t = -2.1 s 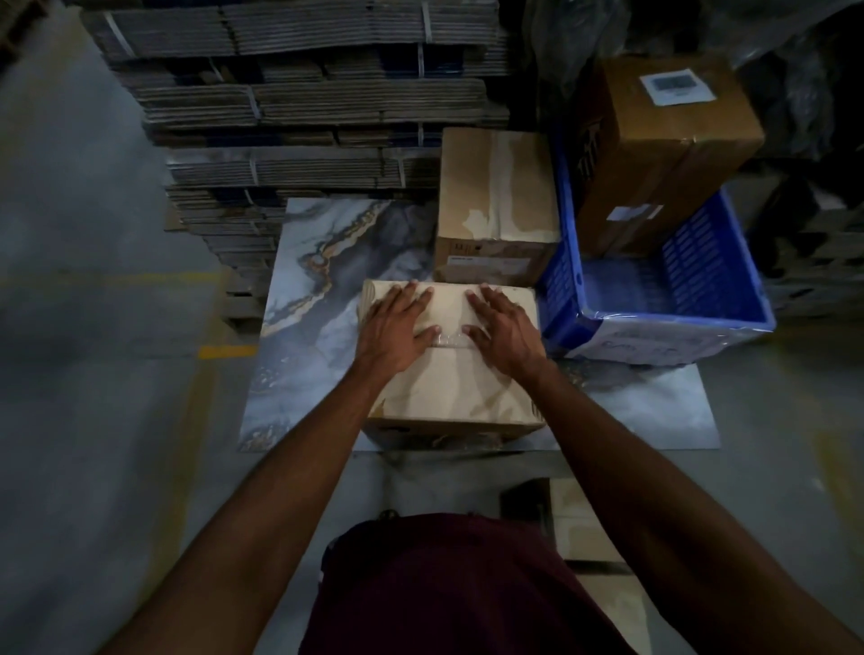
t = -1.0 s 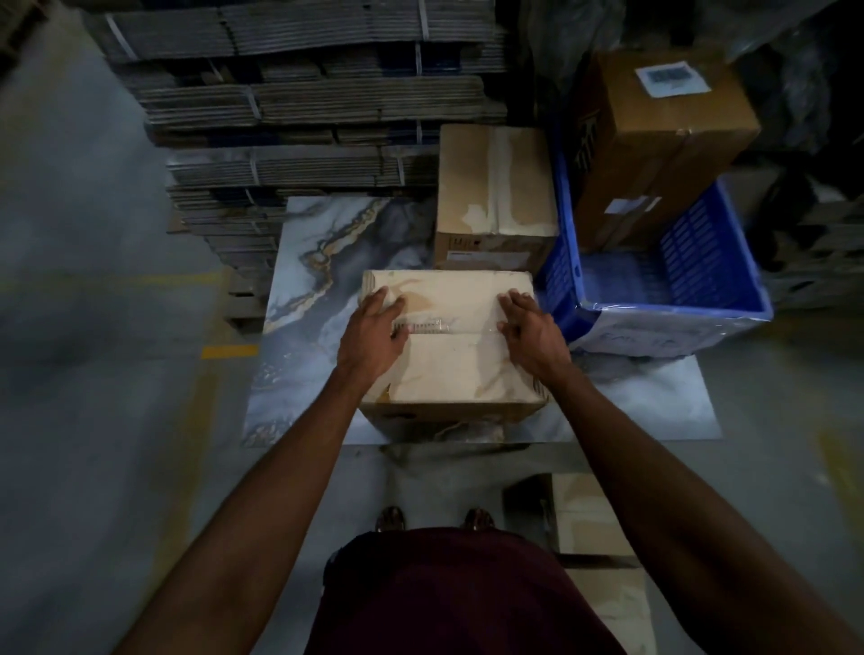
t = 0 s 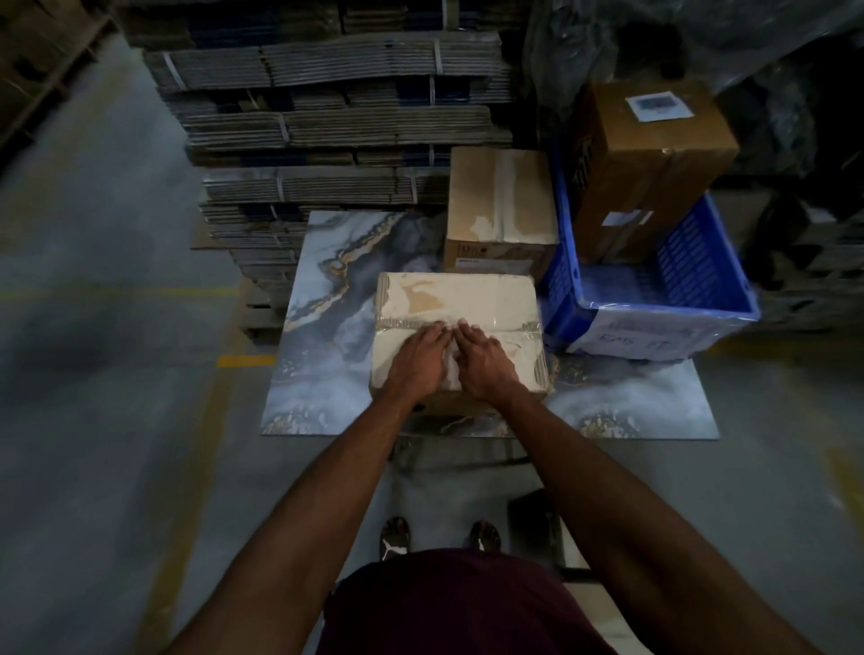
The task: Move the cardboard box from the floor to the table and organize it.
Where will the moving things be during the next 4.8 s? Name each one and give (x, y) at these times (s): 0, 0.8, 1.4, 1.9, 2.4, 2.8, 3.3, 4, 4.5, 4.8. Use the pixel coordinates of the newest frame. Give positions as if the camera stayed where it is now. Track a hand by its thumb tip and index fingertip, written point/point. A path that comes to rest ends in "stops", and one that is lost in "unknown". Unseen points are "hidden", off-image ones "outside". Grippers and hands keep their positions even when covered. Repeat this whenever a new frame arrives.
cardboard box with orange tape: (459, 339) (459, 339) (459, 339) (459, 339) (458, 341) (460, 348) (459, 321) stops
left hand: (443, 359)/(446, 321) (446, 369)/(445, 338) (435, 381)/(438, 358) (419, 384)/(419, 363) (415, 389)/(405, 371) (409, 335)/(382, 305) (407, 296)/(383, 259) (414, 288)/(396, 254) (450, 289)/(445, 260) (450, 291)/(443, 262)
right hand: (458, 356)/(458, 326) (453, 370)/(459, 340) (467, 381)/(469, 357) (496, 383)/(500, 360) (502, 390)/(517, 362) (508, 332)/(542, 296) (505, 293)/(537, 261) (499, 278)/(525, 249) (463, 285)/(466, 261) (475, 290)/(476, 265)

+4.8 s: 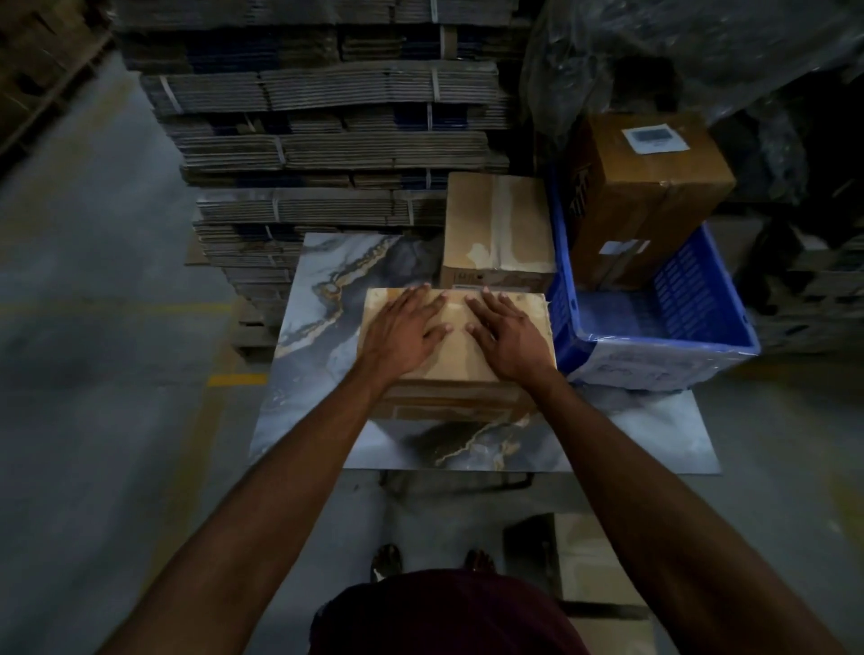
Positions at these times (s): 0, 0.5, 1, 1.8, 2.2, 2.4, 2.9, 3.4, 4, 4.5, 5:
left hand: (446, 323)/(439, 293) (433, 328)/(429, 298) (422, 333)/(419, 300) (417, 346)/(416, 317) (441, 357)/(439, 328) (444, 352)/(447, 326) (450, 364)/(448, 339) (446, 369)/(450, 339) (431, 375)/(431, 351) (428, 375)/(424, 350) (419, 375)/(415, 353)
right hand: (472, 322)/(473, 296) (482, 322)/(488, 294) (497, 330)/(503, 300) (503, 345)/(509, 316) (478, 351)/(483, 323) (459, 355)/(461, 331) (461, 364)/(462, 342) (458, 370)/(463, 346) (477, 372)/(481, 347) (494, 373)/(498, 349) (508, 372)/(509, 347)

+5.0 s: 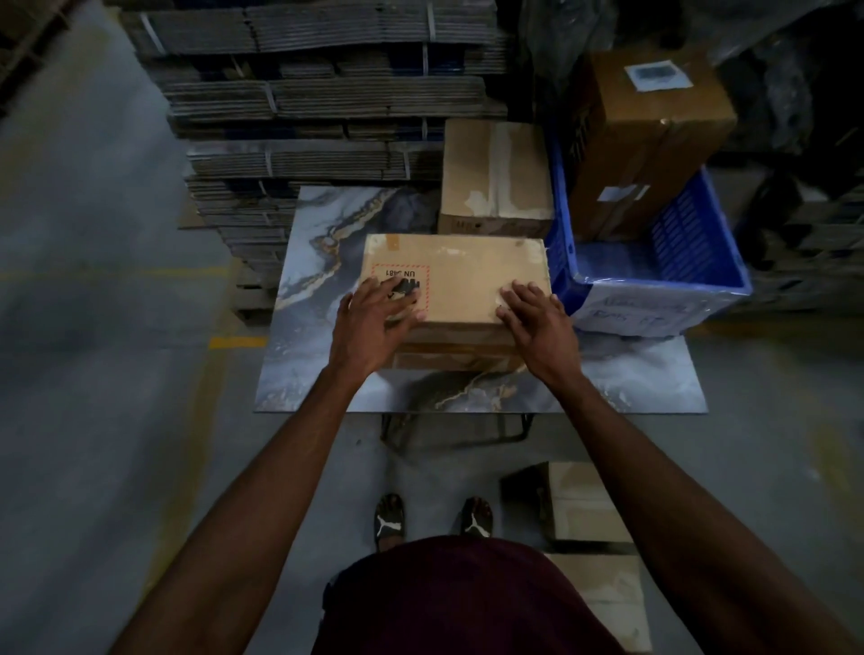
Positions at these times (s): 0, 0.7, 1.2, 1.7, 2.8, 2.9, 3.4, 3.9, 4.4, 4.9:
cardboard box with orange tape: (455, 297) (454, 297) (449, 317) (450, 320) (449, 316) (449, 316) (449, 316) (450, 320) (452, 290) (449, 286)
left hand: (419, 313)/(414, 293) (400, 312)/(406, 295) (396, 280)/(385, 254) (416, 306)/(372, 243) (433, 295)/(419, 262) (436, 295)/(426, 264) (422, 319)/(424, 303) (422, 325)/(391, 288) (425, 315)/(363, 237) (406, 339)/(368, 266)
right hand: (505, 309)/(506, 287) (522, 308)/(518, 290) (517, 281)/(545, 247) (478, 307)/(533, 245) (465, 294)/(476, 264) (462, 296)/(467, 267) (468, 319)/(465, 300) (474, 322)/(508, 283) (473, 306)/(543, 238) (504, 333)/(540, 272)

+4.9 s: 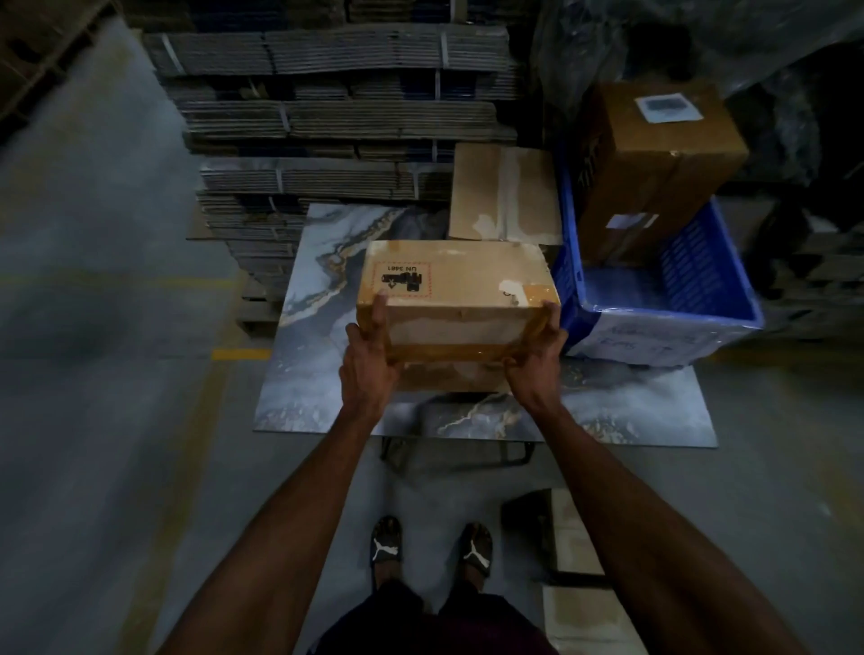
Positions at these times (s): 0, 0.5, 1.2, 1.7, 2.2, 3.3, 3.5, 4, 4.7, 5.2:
cardboard box with orange tape: (456, 311) (457, 309) (397, 287) (383, 286) (454, 302) (456, 304) (456, 304) (456, 304) (457, 307) (427, 295)
left hand: (412, 364)/(376, 290) (420, 358)/(396, 302) (477, 257)/(438, 253) (423, 243)/(405, 211) (407, 282)/(389, 249) (444, 277)/(436, 249) (442, 290)/(436, 261) (442, 290)/(439, 274) (433, 302)/(431, 284) (444, 241)/(421, 247)
right hand: (512, 361)/(550, 300) (505, 341)/(543, 308) (496, 283)/(495, 258) (477, 299)/(487, 293) (499, 281)/(524, 264) (492, 273)/(504, 245) (489, 287)/(503, 267) (471, 290)/(480, 274) (468, 333)/(508, 277) (444, 302)/(475, 232)

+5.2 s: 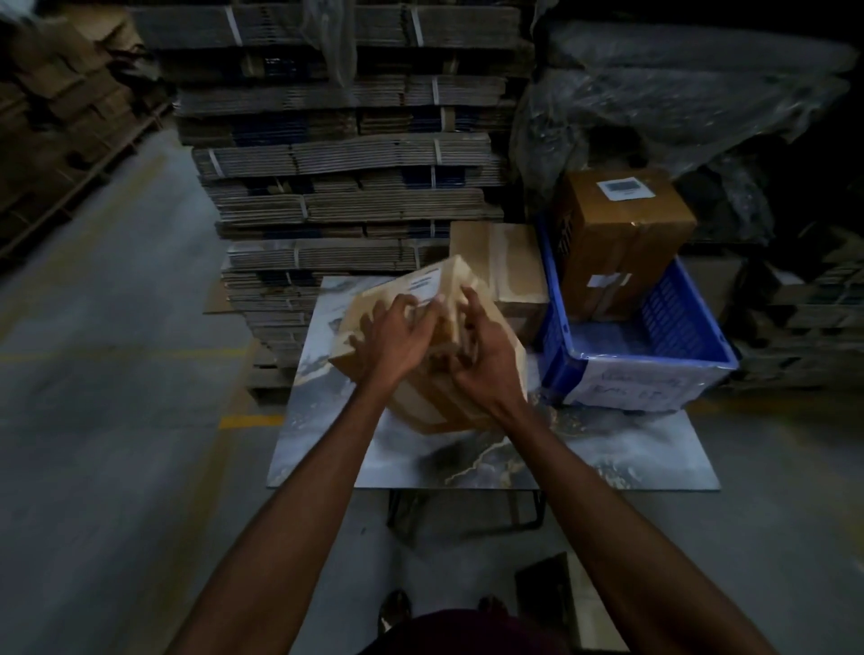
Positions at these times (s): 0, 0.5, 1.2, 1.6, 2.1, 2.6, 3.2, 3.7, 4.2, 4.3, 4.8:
cardboard box with orange tape: (429, 346) (413, 344) (462, 365) (433, 344) (423, 339) (456, 349) stops
left hand: (441, 300)/(422, 306) (409, 309)/(390, 274) (419, 369)/(410, 345) (456, 313)/(433, 304) (439, 300)/(421, 264) (428, 325)/(416, 295) (438, 328)/(429, 303) (432, 338)/(425, 313) (441, 344)/(425, 320) (445, 347)/(427, 322) (441, 353)/(416, 315)
right hand: (444, 349)/(467, 291) (476, 348)/(497, 343) (503, 360)/(531, 344) (493, 308)/(497, 293) (495, 334)/(517, 326) (480, 325)/(494, 302) (491, 323)/(500, 301) (492, 338)/(504, 316) (476, 349)/(499, 319) (473, 349)/(508, 314) (479, 345)/(496, 319)

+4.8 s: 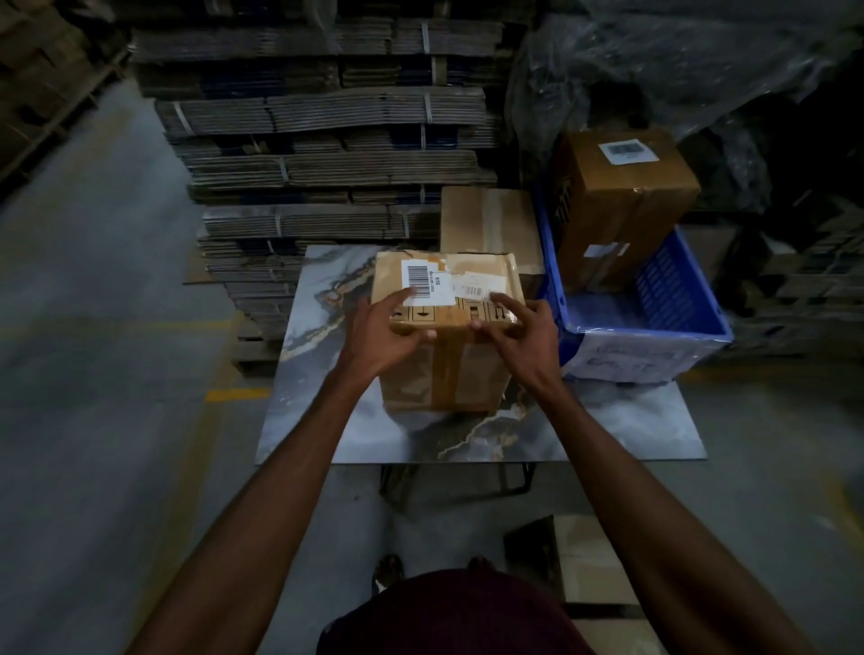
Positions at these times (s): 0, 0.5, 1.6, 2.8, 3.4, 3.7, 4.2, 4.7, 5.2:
cardboard box with orange tape: (445, 327) (428, 353) (361, 319) (389, 234) (388, 246) (387, 251) (384, 261) stops
tan cardboard box with clear tape: (491, 234) (491, 234) (491, 234) (487, 226) (489, 241) (489, 249) (490, 262) stops
left hand: (435, 330)/(408, 288) (404, 335)/(342, 277) (331, 326)/(306, 305) (361, 229)/(354, 214) (360, 241)/(354, 223) (358, 247)/(352, 228) (353, 259)/(348, 241) (383, 288)/(371, 265) (385, 281)/(374, 261)
right hand: (475, 321)/(493, 293) (447, 329)/(502, 271) (379, 320)/(398, 287) (425, 231)/(446, 216) (423, 250)/(443, 229) (422, 255)/(443, 235) (419, 266)/(441, 245) (416, 287)/(437, 267) (413, 283)/(436, 264)

